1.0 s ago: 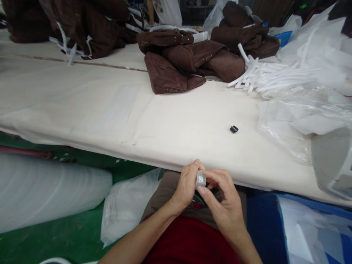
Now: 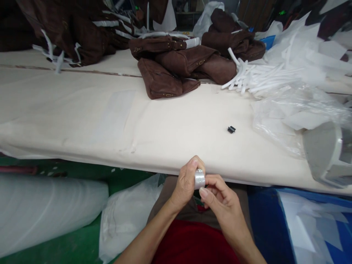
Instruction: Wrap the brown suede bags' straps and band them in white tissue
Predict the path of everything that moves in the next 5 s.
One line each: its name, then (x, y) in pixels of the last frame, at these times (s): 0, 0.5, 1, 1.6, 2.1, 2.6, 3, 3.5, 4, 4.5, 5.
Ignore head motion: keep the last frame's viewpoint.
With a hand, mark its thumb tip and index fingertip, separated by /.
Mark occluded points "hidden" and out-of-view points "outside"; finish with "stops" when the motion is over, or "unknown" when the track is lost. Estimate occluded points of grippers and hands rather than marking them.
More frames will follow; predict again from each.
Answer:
clear tape roll: (200, 180) (207, 175) (208, 182) (202, 186) (200, 191) (201, 192) (201, 194) (200, 195) (201, 195) (199, 195) (202, 198)
left hand: (196, 160)/(202, 179) (212, 192)/(208, 158) (218, 196)/(216, 170) (195, 163)/(207, 179) (198, 160)/(202, 182) (197, 161)/(201, 184) (198, 166)/(202, 187) (199, 164)/(201, 185) (202, 166)/(203, 187) (204, 164)/(203, 187) (206, 168)/(204, 190)
right hand: (203, 190)/(200, 187) (211, 187)/(210, 184) (223, 194)/(215, 184) (210, 191)/(205, 192) (205, 196)/(201, 197) (202, 200)/(200, 198) (202, 200)/(201, 200) (204, 198)/(200, 199) (204, 197)/(201, 204) (205, 200)/(200, 207) (205, 201)/(202, 206)

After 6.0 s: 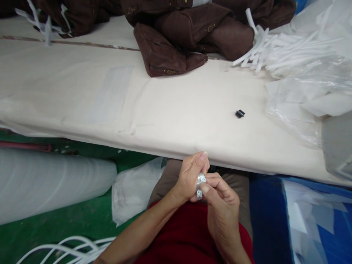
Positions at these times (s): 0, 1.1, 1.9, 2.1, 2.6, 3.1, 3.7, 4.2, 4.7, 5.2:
clear tape roll: (201, 183) (197, 180) (199, 187) (199, 189) (196, 184) (198, 184) (197, 186) (198, 190) (196, 188) (197, 190)
left hand: (205, 153)/(202, 175) (203, 152)/(200, 172) (209, 158)/(203, 179) (208, 160)/(203, 180) (207, 156)/(201, 177) (207, 157)/(202, 176) (210, 158)/(203, 178) (213, 163)/(204, 182) (213, 162)/(203, 180) (217, 165)/(205, 182)
right hand: (203, 185)/(201, 190) (203, 183)/(197, 186) (205, 187)/(202, 194) (203, 189)/(201, 196) (201, 188)/(196, 191) (202, 185)/(199, 191) (204, 187)/(200, 193) (203, 188)/(202, 198) (203, 189)/(200, 195) (202, 191)/(201, 198)

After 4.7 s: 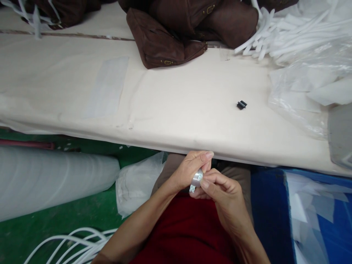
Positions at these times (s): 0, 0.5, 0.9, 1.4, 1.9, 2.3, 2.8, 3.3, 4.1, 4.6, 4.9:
clear tape roll: (196, 180) (198, 183) (199, 180) (199, 180) (197, 177) (197, 180) (196, 186) (195, 186) (214, 158) (264, 156) (278, 160)
left hand: (214, 154)/(203, 173) (217, 157)/(205, 175) (214, 154)/(205, 172) (211, 153)/(204, 172) (209, 150)/(202, 169) (213, 154)/(204, 170) (218, 166)/(207, 176) (214, 170)/(207, 181) (216, 123)/(217, 148) (274, 112)/(269, 149) (294, 109)/(288, 152)
right hand: (203, 182)/(201, 187) (202, 184)/(201, 191) (204, 178)/(203, 188) (203, 183)/(200, 191) (204, 174)/(200, 185) (212, 180)/(201, 177) (211, 187)/(203, 191) (209, 179)/(203, 186) (213, 172)/(213, 164) (262, 171)/(260, 163) (276, 174)/(269, 171)

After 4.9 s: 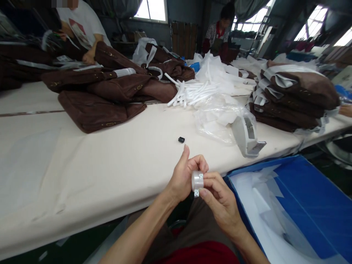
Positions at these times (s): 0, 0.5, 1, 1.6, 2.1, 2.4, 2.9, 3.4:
clear tape roll: (197, 180) (204, 176) (200, 184) (192, 186) (207, 179) (209, 175) (244, 146) (263, 126)
left hand: (190, 146)/(201, 172) (215, 188)/(210, 174) (208, 170)/(206, 177) (201, 173)/(199, 165) (210, 188)/(208, 177) (209, 178)/(208, 182) (248, 142)/(241, 146) (252, 114)/(254, 117)
right hand: (201, 190)/(197, 191) (209, 188)/(206, 186) (206, 193)/(200, 189) (199, 198)/(191, 192) (211, 183)/(207, 184) (214, 183)/(210, 188) (247, 152)/(241, 150) (268, 128)/(263, 128)

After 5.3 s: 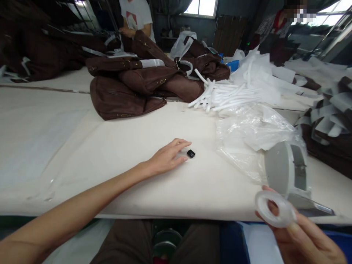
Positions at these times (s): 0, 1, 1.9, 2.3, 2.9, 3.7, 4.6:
clear tape roll: (274, 208) (210, 180) (191, 198) (175, 209) (169, 216) (158, 219) (160, 221)
small black tape dispenser spindle: (191, 154) (202, 147) (177, 197) (156, 212) (156, 216) (156, 221) (158, 222)
left hand: (185, 159)/(191, 148) (197, 152)/(204, 152) (179, 207)/(179, 192) (159, 222)/(160, 211) (161, 229)/(162, 210) (142, 228)/(160, 215) (148, 220)/(163, 214)
right hand: (281, 225)/(279, 207) (217, 189)/(216, 187) (193, 214)/(191, 204) (180, 227)/(175, 220) (172, 231)/(173, 229) (170, 228)/(172, 207) (169, 229)/(167, 215)

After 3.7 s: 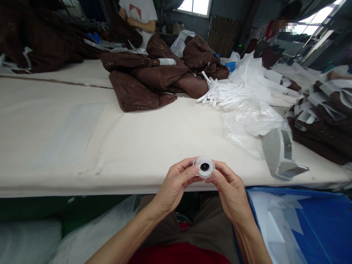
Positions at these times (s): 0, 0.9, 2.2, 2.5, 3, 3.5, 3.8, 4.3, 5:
clear tape roll: (205, 167) (201, 174) (198, 183) (199, 185) (195, 186) (197, 167) (199, 163) (195, 162) (194, 160)
small black tape dispenser spindle: (205, 167) (201, 173) (198, 182) (199, 184) (195, 184) (198, 165) (200, 163) (195, 160) (194, 158)
left hand: (201, 167)/(206, 164) (197, 169)/(201, 170) (194, 171)/(192, 185) (193, 174)/(194, 187) (189, 174)/(191, 191) (194, 177)/(193, 158) (189, 163)/(190, 158) (192, 160)/(193, 159) (191, 156)/(190, 162)
right hand: (213, 172)/(209, 163) (209, 176)/(203, 173) (202, 174)/(194, 182) (205, 176)/(198, 189) (201, 175)/(195, 195) (203, 158)/(194, 177) (205, 155)/(197, 174) (196, 152)/(198, 161) (198, 154)/(199, 164)

